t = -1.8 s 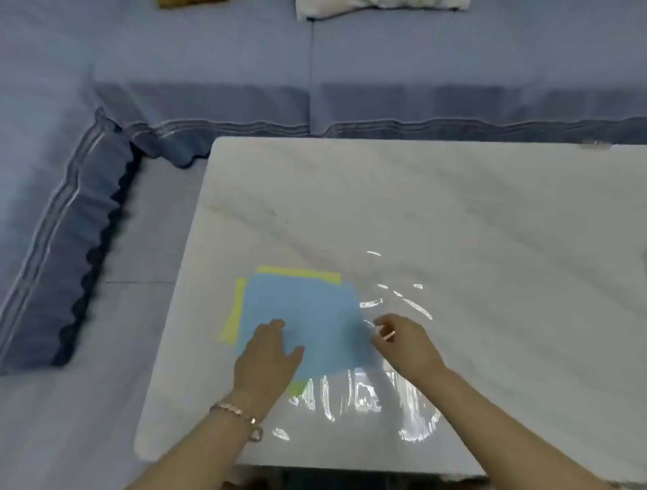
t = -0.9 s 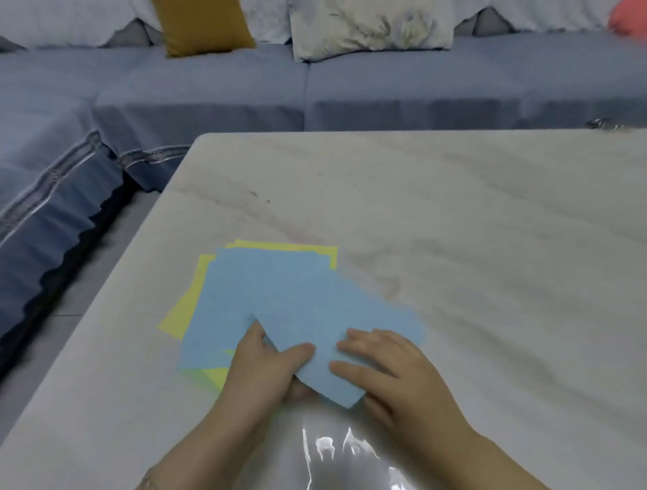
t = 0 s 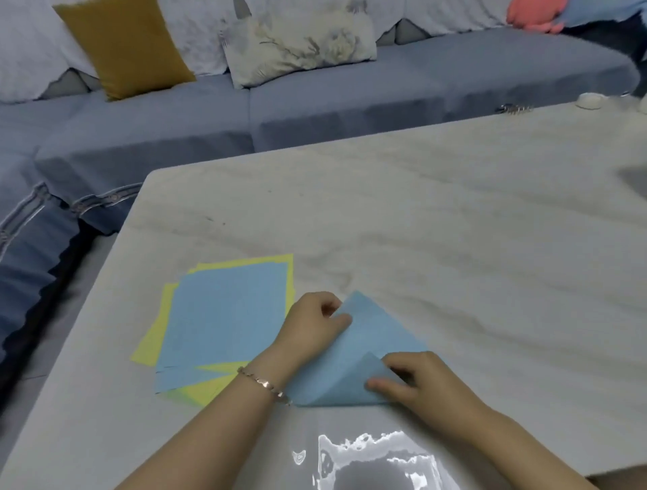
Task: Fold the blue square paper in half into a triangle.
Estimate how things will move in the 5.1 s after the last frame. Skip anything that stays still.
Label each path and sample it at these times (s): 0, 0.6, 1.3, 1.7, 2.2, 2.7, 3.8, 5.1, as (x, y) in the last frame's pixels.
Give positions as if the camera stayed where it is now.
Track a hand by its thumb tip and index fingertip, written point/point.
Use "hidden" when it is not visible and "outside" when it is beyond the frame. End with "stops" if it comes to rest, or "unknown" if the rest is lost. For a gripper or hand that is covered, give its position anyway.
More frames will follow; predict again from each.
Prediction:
blue square paper: (354, 359) (383, 355) (391, 354) (389, 351) (380, 328) (363, 328) (367, 332) (374, 328)
left hand: (346, 316)/(344, 320) (376, 299)/(377, 328) (383, 312)/(391, 295) (376, 309)/(385, 293) (364, 298)/(362, 279) (378, 365)/(388, 343) (352, 337)/(347, 326) (352, 348)/(346, 313)
right hand: (363, 373)/(400, 386) (378, 319)/(388, 320) (390, 306)/(396, 296) (387, 302)/(390, 294) (371, 285)/(365, 289) (370, 285)/(365, 291) (371, 287)/(367, 287) (386, 347)/(416, 315)

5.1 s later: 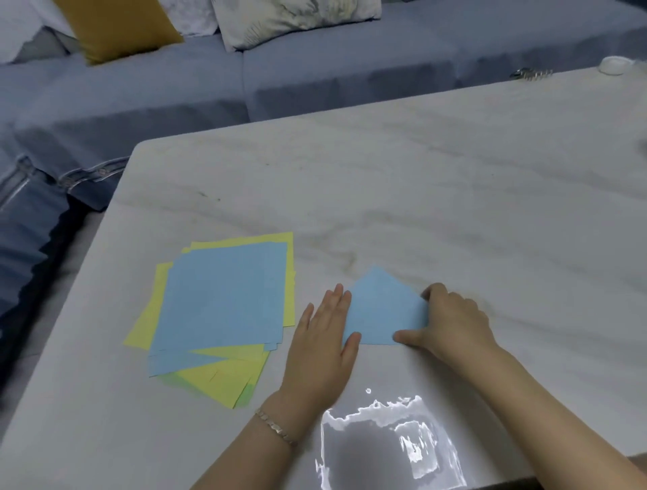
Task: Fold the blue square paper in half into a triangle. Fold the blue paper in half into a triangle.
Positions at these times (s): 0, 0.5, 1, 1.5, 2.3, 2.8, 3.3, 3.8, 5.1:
blue square paper: (382, 313) (480, 255) (495, 263) stops
blue square paper: (224, 296) (224, 296) (297, 276) (384, 315) (370, 329) (365, 342) (363, 313) (349, 344) (381, 340)
left hand: (356, 332)/(350, 295) (280, 320)/(252, 289) (280, 312)/(296, 302) (304, 311)/(318, 291) (368, 298)/(358, 294) (359, 301)/(339, 295) (348, 270)/(339, 269) (370, 308)/(358, 285) (378, 306)/(377, 289)
right hand: (391, 330)/(423, 297) (467, 284)/(509, 259) (395, 307)/(394, 256) (416, 350)/(401, 355) (395, 334)/(408, 337) (366, 394)/(359, 392) (377, 379)/(366, 379) (385, 340)/(391, 330) (380, 305)/(394, 294)

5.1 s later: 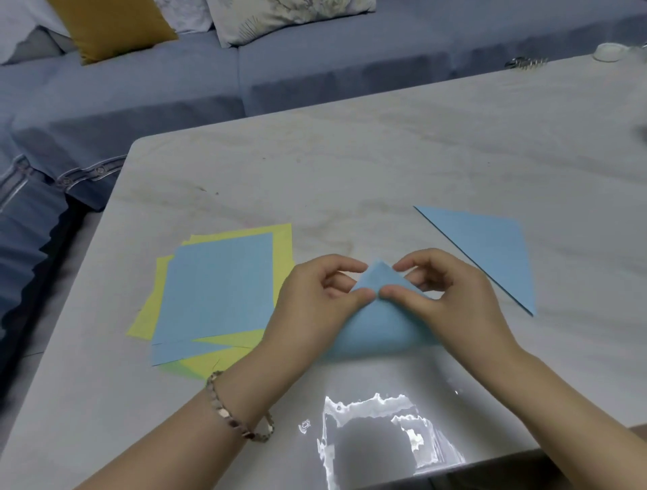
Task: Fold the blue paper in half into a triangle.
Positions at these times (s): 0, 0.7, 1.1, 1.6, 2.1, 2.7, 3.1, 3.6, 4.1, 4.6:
blue square paper: (379, 321) (383, 339) (385, 321) (369, 315) (363, 316) (375, 315) (370, 316) (371, 315) (437, 247) (462, 253)
left hand: (375, 288)/(374, 271) (366, 293)/(373, 268) (359, 277)/(363, 257) (387, 337)/(395, 309) (335, 347)/(334, 343) (298, 342)/(295, 341) (292, 347)/(290, 362) (295, 347)/(295, 360) (275, 319)/(249, 285) (270, 311)/(251, 283)
right hand: (377, 288)/(390, 275) (382, 281)/(382, 275) (368, 262)/(366, 270) (369, 264)/(365, 269) (370, 264)/(365, 270) (320, 346)/(321, 335) (416, 375)/(426, 337) (389, 324)/(416, 288) (457, 259)/(462, 257) (366, 310)/(355, 300)

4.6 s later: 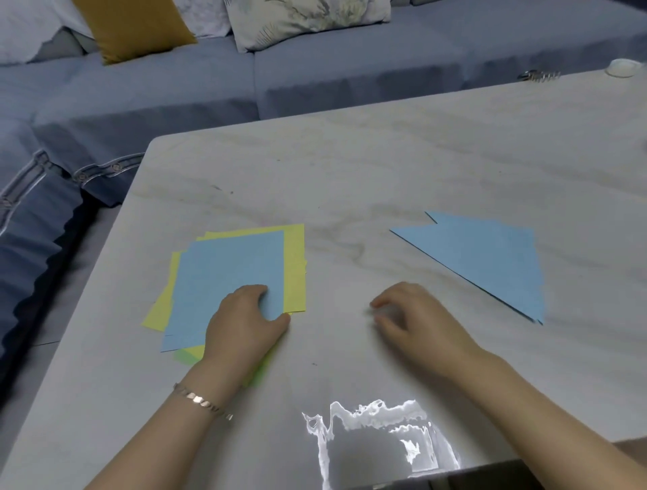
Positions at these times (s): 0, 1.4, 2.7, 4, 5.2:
blue square paper: (231, 282) (349, 317) (373, 334) (363, 308) (363, 311)
left hand: (282, 307)/(264, 280) (330, 278)/(326, 292) (363, 291)/(369, 269) (386, 315)/(388, 314) (295, 340)/(292, 343)
right hand: (377, 310)/(366, 301) (367, 342)/(359, 346) (370, 290)/(371, 279) (374, 263)/(370, 269) (377, 264)/(372, 272)

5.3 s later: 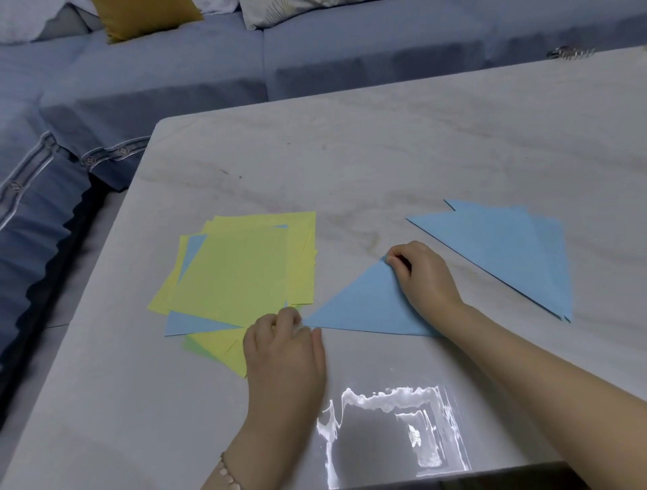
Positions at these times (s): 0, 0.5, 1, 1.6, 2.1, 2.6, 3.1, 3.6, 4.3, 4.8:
blue square paper: (379, 305) (379, 305) (384, 308) (399, 307) (390, 307) (481, 244) (499, 253) stops
blue square paper: (189, 323) (189, 323) (189, 323) (189, 323) (189, 323) (189, 323) (321, 292) (346, 347) (383, 301) (369, 313)
yellow square paper: (237, 277) (237, 277) (237, 277) (237, 277) (237, 277) (237, 277) (266, 269) (302, 292) (255, 277) (260, 285)
left hand: (304, 329)/(305, 344) (368, 345)/(343, 316) (371, 339)/(344, 338) (371, 339)/(341, 336) (343, 347)/(329, 351) (287, 306)/(261, 268) (312, 310)/(305, 318) (340, 330)/(306, 257) (329, 249)/(322, 282) (344, 274)/(342, 272)
right hand: (393, 254)/(386, 262) (393, 253)/(386, 261) (394, 261)/(389, 255) (475, 352)/(470, 342) (397, 319)/(429, 281) (481, 256)/(517, 236) (347, 309)/(336, 259) (368, 324)/(355, 333) (443, 309)/(419, 308) (435, 324)/(407, 336)

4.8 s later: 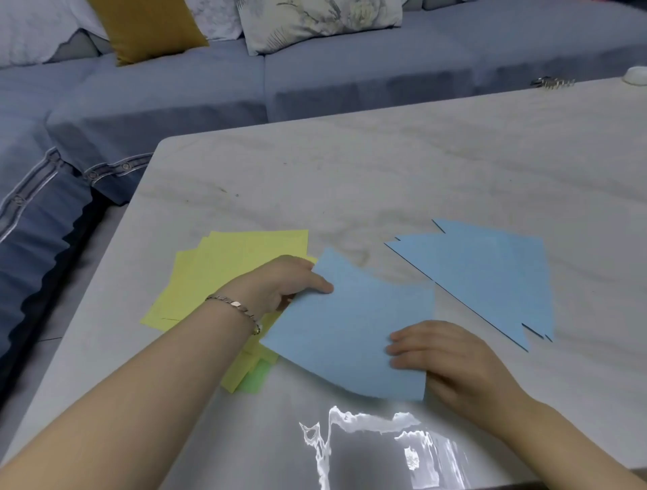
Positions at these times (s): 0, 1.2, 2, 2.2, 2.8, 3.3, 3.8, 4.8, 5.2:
blue square paper: (354, 329) (387, 345) (396, 355) (408, 354) (376, 319) (376, 324) (391, 320) (382, 321) (458, 264)
yellow square paper: (243, 273) (243, 273) (243, 273) (243, 273) (243, 273) (243, 273) (243, 273) (243, 273) (247, 293)
left hand: (333, 291)/(331, 289) (378, 306)/(380, 282) (381, 306)/(390, 291) (385, 302)/(391, 284) (398, 344)/(398, 340) (345, 348)/(340, 344) (319, 351)/(314, 343) (287, 327)/(266, 294) (259, 316)/(260, 288)
right hand: (416, 341)/(389, 353) (385, 301)/(391, 288) (388, 298)/(387, 279) (389, 287)/(390, 294) (389, 273)/(387, 287) (390, 276)/(385, 284) (346, 357)/(348, 352) (405, 333)/(428, 328) (468, 277)/(513, 249)

